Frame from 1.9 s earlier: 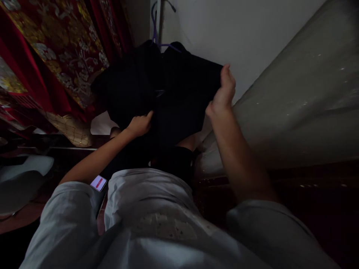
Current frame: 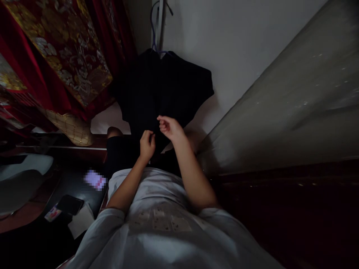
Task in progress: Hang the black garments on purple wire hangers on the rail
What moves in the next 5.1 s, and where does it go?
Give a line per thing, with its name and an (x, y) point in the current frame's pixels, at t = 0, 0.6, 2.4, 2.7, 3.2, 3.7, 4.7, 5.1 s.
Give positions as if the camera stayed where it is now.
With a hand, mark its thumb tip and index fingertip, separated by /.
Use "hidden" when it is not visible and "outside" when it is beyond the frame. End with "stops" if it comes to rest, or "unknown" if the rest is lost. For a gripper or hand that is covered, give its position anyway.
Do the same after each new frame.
black zip-up garment: (160, 93) (151, 104) (152, 114) (153, 125) (148, 133) (157, 137) (157, 118) (154, 117)
purple wire hanger: (158, 49) (158, 49) (158, 49) (158, 49) (158, 49) (158, 49) (159, 58) (156, 58)
left hand: (153, 135)/(154, 137) (163, 98)/(160, 87) (120, 110)/(123, 114) (127, 107)/(129, 112) (147, 107)/(146, 108) (147, 132)/(148, 142) (121, 109)/(118, 115) (116, 107)/(117, 109)
right hand: (158, 115)/(159, 117) (168, 68)/(167, 76) (163, 113)/(165, 118) (166, 115)/(167, 119) (141, 126)/(141, 119) (157, 119)/(158, 116) (173, 89)/(177, 93) (173, 91)/(176, 93)

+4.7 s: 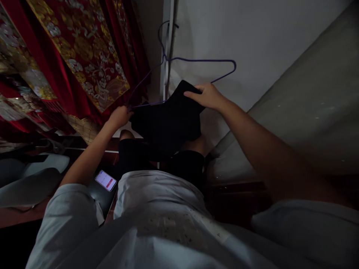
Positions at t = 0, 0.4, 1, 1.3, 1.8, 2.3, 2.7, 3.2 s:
black zip-up garment: (167, 121) (164, 121) (156, 111) (167, 106) (175, 104) (170, 101) (174, 85) (146, 124)
purple wire hanger: (169, 67) (168, 67) (171, 62) (168, 59) (169, 57) (165, 54) (144, 56) (142, 90)
left hand: (132, 113)/(130, 118) (128, 111)/(129, 113) (138, 75)/(144, 75) (143, 76)/(147, 73) (150, 68)/(147, 63) (134, 84)/(135, 83) (135, 76)/(137, 73) (161, 97)/(171, 84)
right hand: (183, 94)/(188, 97) (183, 95)/(187, 98) (176, 95)/(185, 101) (212, 69)/(208, 73) unknown

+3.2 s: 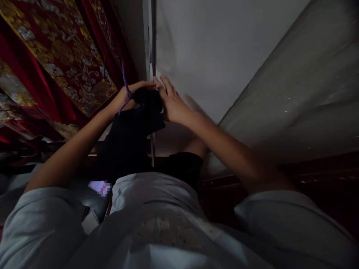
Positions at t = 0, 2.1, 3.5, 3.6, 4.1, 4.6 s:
black zip-up garment: (135, 127) (153, 110) stops
purple wire hanger: (128, 93) (155, 69) stops
left hand: (147, 99)/(154, 86) (133, 139)/(130, 137) (152, 140)/(156, 139) stops
right hand: (152, 106)/(153, 82) (212, 112)/(207, 116) (156, 131)/(155, 139) (159, 129)/(157, 136) (155, 136)/(156, 137) (155, 134)/(158, 138)

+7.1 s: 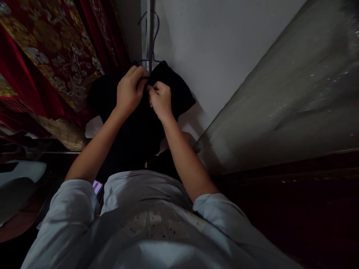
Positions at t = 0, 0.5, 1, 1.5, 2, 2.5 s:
black zip-up garment: (139, 120) (139, 121) (143, 116) (141, 140) (153, 129) (152, 125)
left hand: (150, 78)/(145, 82) (150, 72)/(150, 76) (109, 116)/(114, 120) (138, 112)/(137, 116) (145, 133)/(142, 138) (125, 129)/(118, 132)
right hand: (145, 79)/(150, 90) (149, 91)/(151, 97) (145, 121)/(148, 125) (141, 131)/(140, 124) (157, 102)/(159, 106) (174, 92)/(181, 98)

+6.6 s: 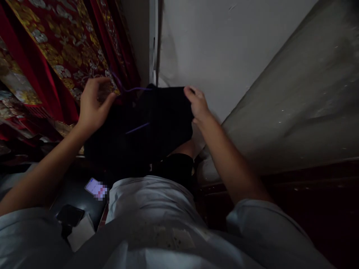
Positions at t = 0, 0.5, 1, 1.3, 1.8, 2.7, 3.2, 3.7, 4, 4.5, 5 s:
black zip-up garment: (145, 127) (151, 104) (159, 113) (154, 107) (155, 110) (153, 114) (157, 117) (149, 113) (155, 118) (159, 132) (159, 146)
purple wire hanger: (128, 94) (144, 55) (150, 65) (156, 73) stops
left hand: (115, 93)/(113, 85) (144, 125)/(145, 112) (153, 141)/(153, 140) (151, 138)/(146, 128) (152, 143)/(154, 138) (152, 143)/(155, 142) (159, 94)/(158, 88) (81, 92)/(103, 86) (121, 127)/(129, 130) (142, 126)/(142, 129) (152, 127)/(157, 128)
right hand: (184, 86)/(179, 91) (203, 60)/(187, 65) unknown

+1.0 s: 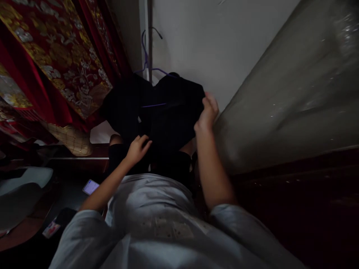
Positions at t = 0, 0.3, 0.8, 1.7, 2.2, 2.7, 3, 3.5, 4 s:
black zip-up garment: (154, 112) (149, 106) (150, 110) (149, 113) (152, 117) (144, 112) (150, 117) (155, 131) (155, 145)
purple wire hanger: (142, 64) (147, 72) stops
left hand: (150, 140)/(150, 140) (147, 138)/(142, 128) (148, 142)/(150, 137) (149, 143)/(152, 141) (153, 94)/(151, 88) (73, 93)/(96, 87) (117, 127)/(125, 130) (138, 125)/(138, 129) (147, 126)/(153, 128)

